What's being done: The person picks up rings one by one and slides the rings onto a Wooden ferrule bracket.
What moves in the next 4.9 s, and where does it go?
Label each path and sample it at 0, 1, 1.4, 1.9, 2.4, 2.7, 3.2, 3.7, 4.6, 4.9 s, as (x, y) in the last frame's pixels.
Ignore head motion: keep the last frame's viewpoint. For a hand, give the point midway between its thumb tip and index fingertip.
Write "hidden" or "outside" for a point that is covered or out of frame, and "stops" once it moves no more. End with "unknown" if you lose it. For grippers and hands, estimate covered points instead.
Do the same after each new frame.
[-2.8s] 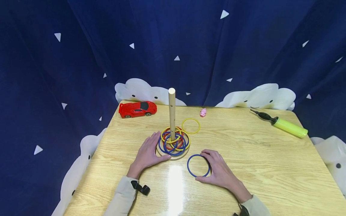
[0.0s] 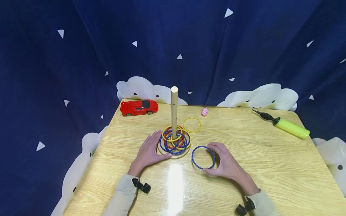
blue plastic ring: (204, 158) (207, 107) (196, 89) (180, 95) (177, 121) (177, 129) (177, 133) (175, 135) stops
right hand: (206, 158) (212, 107) (202, 90) (186, 96) (181, 120) (180, 128) (179, 134) (186, 127) (197, 127) (196, 126)

